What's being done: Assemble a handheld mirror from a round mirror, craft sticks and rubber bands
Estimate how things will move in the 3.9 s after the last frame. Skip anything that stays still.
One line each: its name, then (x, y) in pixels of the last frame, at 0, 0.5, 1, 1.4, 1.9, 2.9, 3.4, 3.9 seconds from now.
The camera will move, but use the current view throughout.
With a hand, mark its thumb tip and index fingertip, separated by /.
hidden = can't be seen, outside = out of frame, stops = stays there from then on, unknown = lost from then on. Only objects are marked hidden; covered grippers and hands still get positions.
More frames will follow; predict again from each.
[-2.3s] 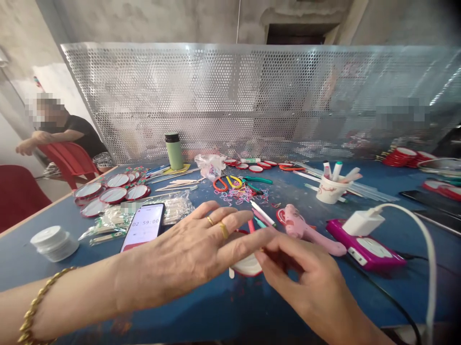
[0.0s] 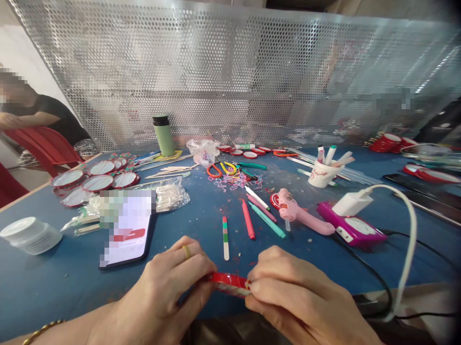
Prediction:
round red-rimmed mirror with rubber bands: (230, 284) (236, 283) (233, 271) (227, 264) stops
left hand: (209, 271)/(219, 286) (220, 274)/(211, 293) (221, 251)/(217, 259) (209, 243)/(209, 247) (209, 247)/(211, 247) (208, 254)/(212, 257) (209, 249)/(215, 249) (208, 249)/(215, 249)
right hand: (253, 293)/(249, 299) (252, 262)/(248, 265) (245, 245)/(241, 253) (238, 238)/(238, 256) (240, 237)/(245, 260) unknown

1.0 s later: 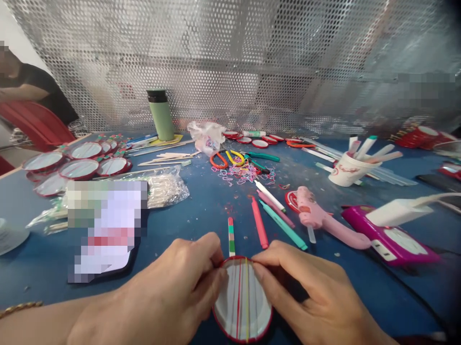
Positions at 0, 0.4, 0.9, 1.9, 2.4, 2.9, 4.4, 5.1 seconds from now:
round red-rimmed mirror with rubber bands: (243, 299) (232, 283) (233, 277) (235, 284) (233, 279) (234, 280) (234, 284) (234, 285)
left hand: (228, 275)/(221, 284) (212, 257)/(211, 263) (211, 260)/(214, 261) (209, 270)/(214, 272) (211, 263)/(219, 263) (210, 263)/(219, 263) (201, 276)/(218, 259) (200, 277)/(212, 277)
right hand: (261, 267)/(255, 277) (251, 254)/(249, 278) (252, 253)/(257, 282) unknown

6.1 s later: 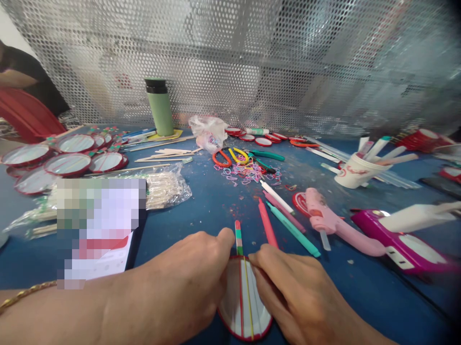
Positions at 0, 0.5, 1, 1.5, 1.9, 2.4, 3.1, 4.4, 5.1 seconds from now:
left hand: (210, 295)/(218, 307) (199, 296)/(202, 321) (198, 296)/(190, 319) (205, 285)/(202, 302) (194, 290)/(182, 316) (211, 297)/(188, 321) (199, 318)/(193, 314) (231, 281)/(226, 274) (237, 266)/(221, 264)
right hand: (264, 269)/(255, 288) (262, 269)/(255, 288) (262, 268)/(257, 288) (260, 267)/(254, 285) (260, 268)/(254, 286) (261, 271)/(255, 289) (262, 266)/(259, 288) (259, 266)/(257, 285) (257, 263)/(254, 278)

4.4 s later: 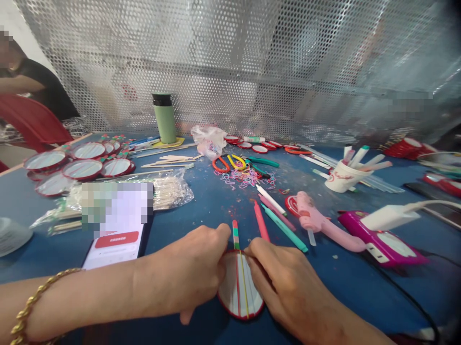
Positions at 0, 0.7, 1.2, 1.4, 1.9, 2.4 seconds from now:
round red-rimmed mirror with rubber bands: (241, 285) (239, 278) (240, 267) (239, 262) (233, 263) (228, 270)
craft stick with red and green stripes: (236, 236) (237, 232) (244, 219) (245, 216) (241, 213) (237, 235)
left hand: (229, 270)/(225, 266) (234, 255)/(221, 257) (229, 262)/(220, 279) (229, 257)/(218, 280) (247, 246)/(241, 259) (269, 260)/(267, 267)
right hand: (253, 258)/(252, 274) (251, 255)/(249, 268) (268, 254)/(257, 257) (274, 267)/(264, 261) unknown

